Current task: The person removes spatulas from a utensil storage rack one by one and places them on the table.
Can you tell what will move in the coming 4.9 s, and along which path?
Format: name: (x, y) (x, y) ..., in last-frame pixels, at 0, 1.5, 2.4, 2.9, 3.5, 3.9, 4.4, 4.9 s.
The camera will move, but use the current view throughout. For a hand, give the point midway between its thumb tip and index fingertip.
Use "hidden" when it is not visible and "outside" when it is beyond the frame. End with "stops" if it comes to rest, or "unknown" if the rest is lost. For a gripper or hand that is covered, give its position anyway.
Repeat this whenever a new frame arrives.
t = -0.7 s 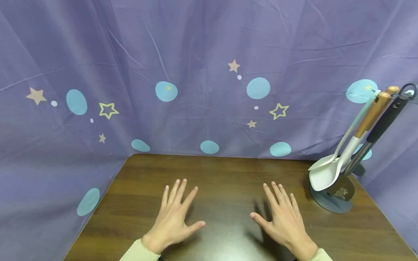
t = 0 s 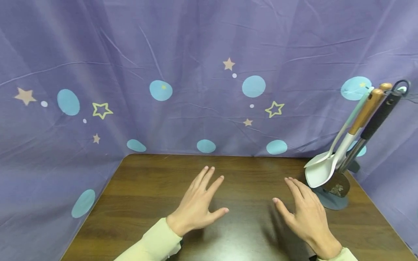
left hand: (220, 193) (317, 181) (341, 171) (342, 171) (342, 168) (341, 164) stops
right hand: (275, 190) (352, 169) (351, 161) (351, 159) (351, 155) (350, 156) stops

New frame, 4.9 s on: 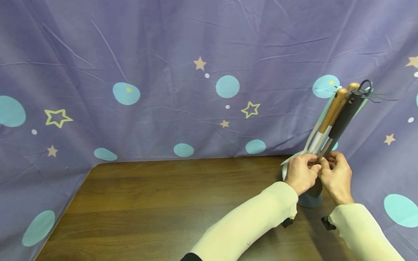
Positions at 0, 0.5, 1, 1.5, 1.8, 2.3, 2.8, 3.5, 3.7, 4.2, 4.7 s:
metal spatula with black handle: (327, 145) (322, 145) (317, 146) (314, 146) (312, 146) (307, 147) (303, 146) (296, 147) (295, 147) (292, 148) (287, 148)
gray utensil rack with hanging utensils: (329, 146) (327, 148) (323, 148) (320, 149) (319, 149) (315, 150) (311, 149) (303, 150) (302, 150) (299, 150) (295, 150)
left hand: (316, 162) (313, 162) (308, 160) (303, 162) (300, 162) (296, 163) (290, 164) (284, 165) (283, 165) (280, 165) (276, 166)
right hand: (321, 155) (318, 157) (314, 159) (310, 159) (309, 160) (305, 160) (301, 161) (294, 161) (293, 161) (290, 161) (287, 161)

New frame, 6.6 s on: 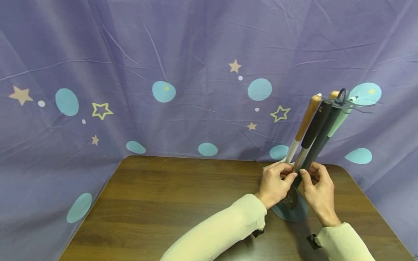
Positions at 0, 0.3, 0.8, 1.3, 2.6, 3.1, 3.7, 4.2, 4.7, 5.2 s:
metal spatula with black handle: (303, 154) (300, 154) (295, 154) (291, 154) (281, 153) (279, 153) (272, 154) (269, 154) (265, 153) (264, 154)
gray utensil rack with hanging utensils: (312, 156) (308, 156) (304, 156) (300, 155) (289, 155) (287, 155) (283, 155) (279, 155) (276, 154) (275, 154)
left hand: (290, 172) (287, 172) (283, 172) (280, 172) (270, 173) (269, 173) (262, 173) (259, 173) (256, 173) (255, 173)
right hand: (300, 167) (298, 167) (294, 167) (290, 167) (280, 167) (279, 167) (274, 167) (270, 167) (267, 166) (266, 167)

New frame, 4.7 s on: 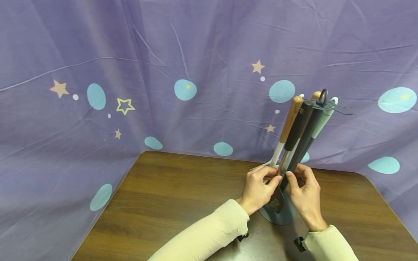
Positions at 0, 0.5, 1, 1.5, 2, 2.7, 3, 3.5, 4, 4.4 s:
right hand: (286, 169) (285, 170) (285, 172) (284, 177) stops

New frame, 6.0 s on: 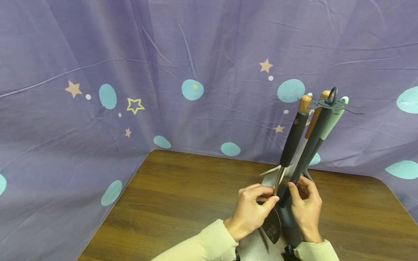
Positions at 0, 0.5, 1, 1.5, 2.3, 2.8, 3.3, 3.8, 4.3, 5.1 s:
metal spatula with black handle: (281, 173) (267, 177) (253, 178) (241, 182) (207, 179) (186, 177) (171, 178) (157, 181) (148, 185) (139, 191)
left hand: (273, 196) (260, 200) (245, 198) (231, 199) (197, 197) (178, 192) (162, 191) (148, 192) (140, 196) (127, 199)

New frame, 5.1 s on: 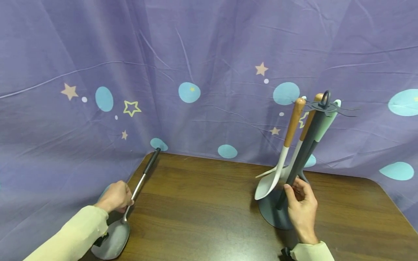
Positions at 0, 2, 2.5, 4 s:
left hand: (124, 202) (125, 207) (126, 207) (149, 197)

